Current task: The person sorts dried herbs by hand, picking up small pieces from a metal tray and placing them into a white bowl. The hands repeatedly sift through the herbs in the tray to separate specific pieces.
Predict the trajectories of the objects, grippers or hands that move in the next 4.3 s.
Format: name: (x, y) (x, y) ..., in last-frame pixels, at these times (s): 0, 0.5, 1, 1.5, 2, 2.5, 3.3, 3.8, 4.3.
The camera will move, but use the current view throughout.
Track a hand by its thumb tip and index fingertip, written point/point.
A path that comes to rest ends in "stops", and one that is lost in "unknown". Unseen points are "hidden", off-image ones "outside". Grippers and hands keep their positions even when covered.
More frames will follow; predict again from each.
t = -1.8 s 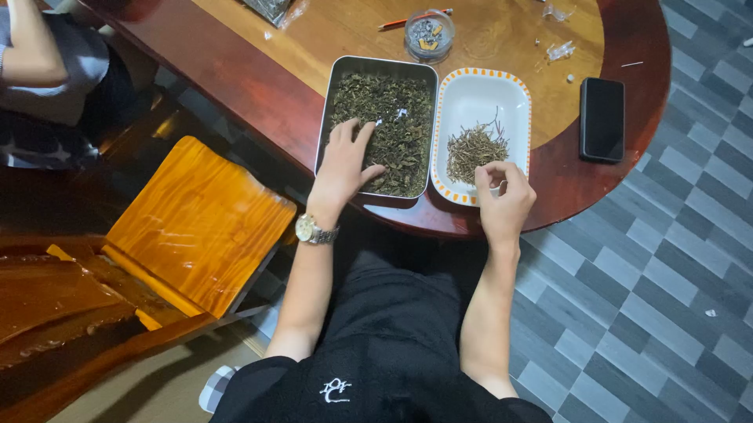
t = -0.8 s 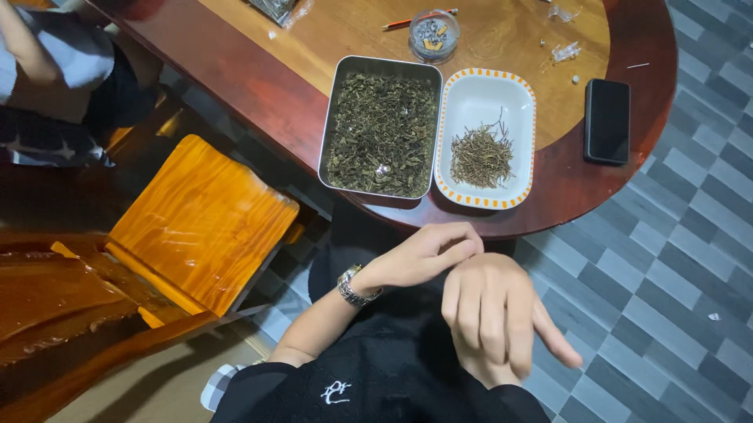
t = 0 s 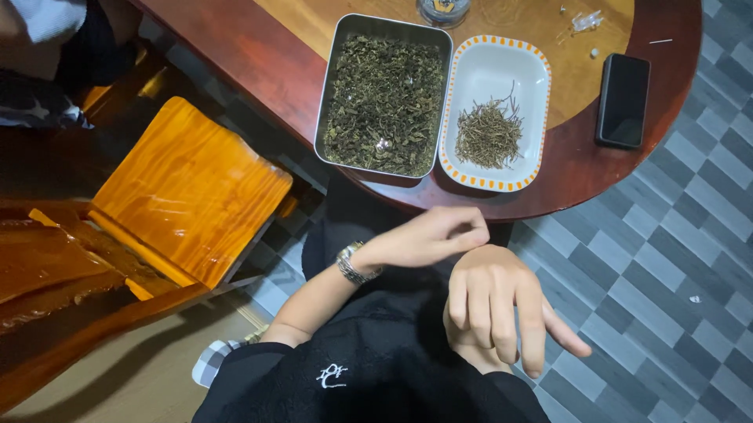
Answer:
small dried herb stem: hidden hidden hidden hidden hidden hidden hidden (441, 142) (472, 139)
left hand: (486, 236)/(478, 244) (396, 141)/(373, 92) (376, 124)/(388, 106) (384, 114)/(395, 101) (383, 128)/(380, 119) (382, 123)/(380, 120) (384, 117)/(384, 117) (437, 147)/(434, 147) (420, 138)/(415, 137)
right hand: (589, 357)/(532, 376) (579, 342)/(530, 332) (498, 189)/(479, 184) (501, 156)/(489, 158) (496, 154)/(486, 154) (492, 154)/(482, 154) (477, 153)/(470, 153) (446, 141)/(449, 145) (472, 136)/(473, 141)

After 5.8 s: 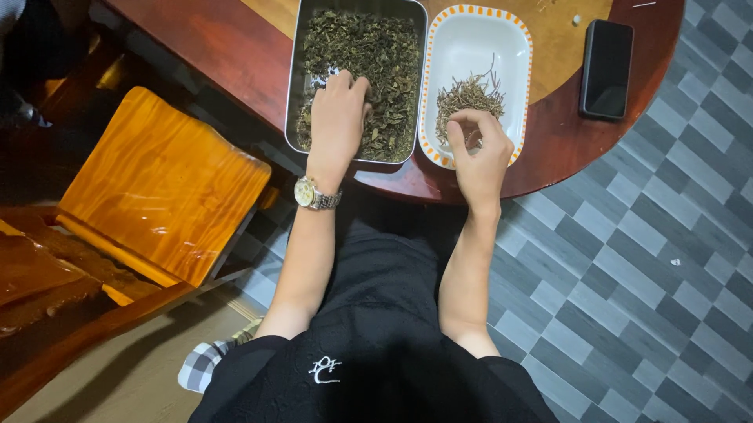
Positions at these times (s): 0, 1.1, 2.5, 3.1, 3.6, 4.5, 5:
left hand: (366, 106)/(363, 94) (360, 88)/(356, 90) (372, 97)/(375, 81) (369, 141)/(353, 90) (344, 105)/(358, 86) (359, 121)/(357, 108) (337, 113)/(345, 115)

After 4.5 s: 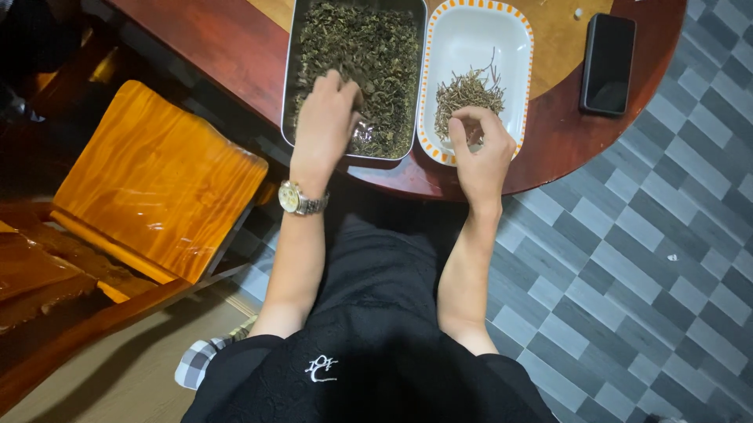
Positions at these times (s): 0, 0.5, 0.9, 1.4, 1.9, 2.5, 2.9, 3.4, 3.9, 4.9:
left hand: (357, 115)/(355, 102) (334, 107)/(342, 109) (343, 110)/(342, 112) (357, 108)/(352, 106) (355, 104)/(350, 105) (325, 112)/(319, 111) (341, 144)/(323, 124) (330, 110)/(330, 111) (332, 108)/(326, 116) (327, 112)/(327, 113)
right hand: (455, 121)/(454, 120) (455, 118)/(458, 115) (454, 118)/(457, 117) (453, 119)/(456, 117) (457, 117)/(460, 114) (369, 116)/(371, 118) (359, 113)/(365, 108) (353, 86)/(363, 91) (344, 66)/(343, 54) (339, 63)/(338, 61)

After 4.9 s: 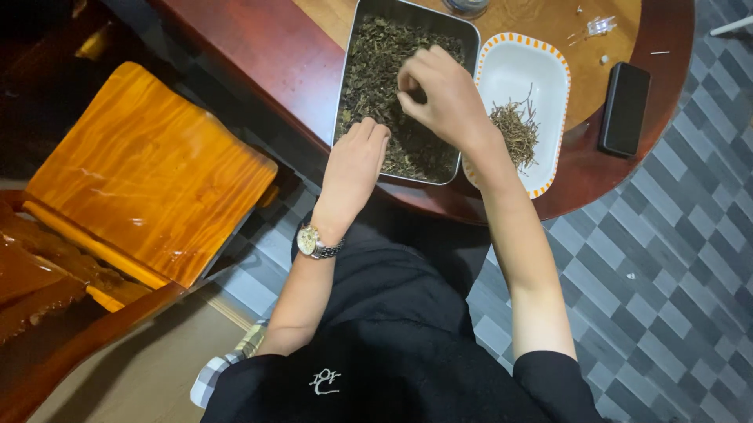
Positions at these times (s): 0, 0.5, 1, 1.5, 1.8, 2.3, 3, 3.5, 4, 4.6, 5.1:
small dried herb stem: (400, 93) (491, 143) hidden hidden hidden hidden hidden hidden hidden hidden hidden
left hand: (387, 139)/(386, 139) (393, 83)/(383, 98) (369, 41)/(379, 40) (370, 41)/(381, 44) (405, 63)/(395, 68) (415, 147)/(408, 143) (505, 170)/(506, 164) (408, 64)/(399, 70) (404, 62)/(404, 59) (417, 113)/(419, 113) (418, 94)/(409, 75)
right hand: (404, 91)/(407, 91) (489, 142)/(501, 143) (531, 167)/(530, 165) (523, 169)/(533, 177) (528, 166)/(530, 165) (526, 155)/(529, 166) (566, 167)/(565, 170) (539, 176)/(535, 182) (536, 182)/(532, 187) (495, 171)/(501, 171) (500, 175)/(501, 178)

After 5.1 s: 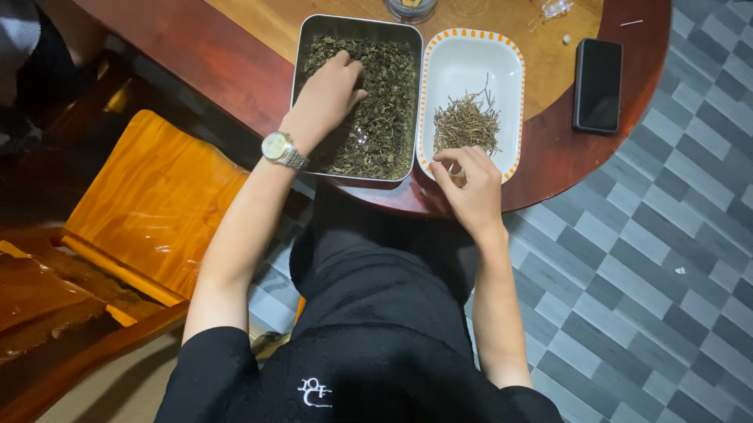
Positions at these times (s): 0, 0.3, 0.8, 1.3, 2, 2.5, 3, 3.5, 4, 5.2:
left hand: (365, 98)/(353, 83) (362, 94)/(353, 88) (347, 73)/(329, 103) (322, 94)/(325, 94) (305, 97)/(321, 93) (321, 87)/(325, 90) (326, 81)/(317, 81) (311, 97)/(325, 95) (355, 149)/(352, 134) (351, 136)/(341, 123)
right hand: (434, 161)/(436, 164) (438, 164)/(440, 166) (450, 164)/(452, 166) (452, 167)/(453, 167) (455, 172)/(456, 173) (454, 171)/(455, 172) (453, 170)/(455, 171) (453, 170)/(454, 172) (450, 167)/(454, 166) (369, 87)/(363, 83)

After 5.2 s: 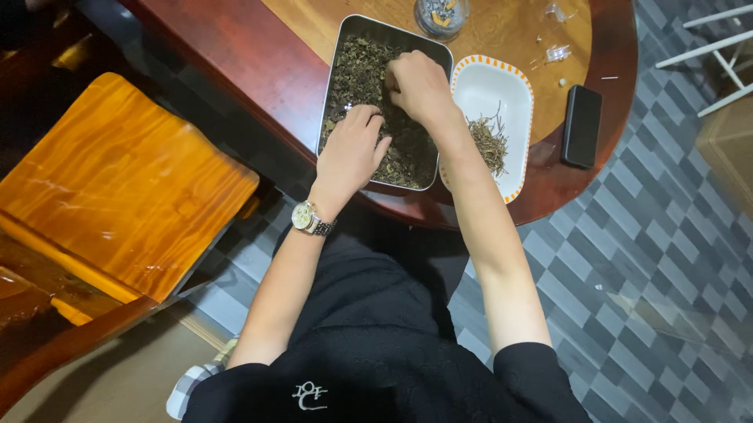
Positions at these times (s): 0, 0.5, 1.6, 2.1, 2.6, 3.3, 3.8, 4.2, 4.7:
small dried herb stem: hidden (388, 88) (386, 122) (450, 134) hidden hidden hidden hidden hidden
small dried herb stem: hidden hidden hidden hidden hidden hidden (376, 70) (421, 97) (484, 151)
right hand: (401, 94)/(396, 90) (392, 89)/(392, 88) (390, 125)/(385, 120) (450, 136)/(456, 137) (441, 110)/(442, 112) (363, 61)/(371, 69) (382, 73)/(381, 71) (420, 100)/(420, 93) (483, 152)/(493, 146)

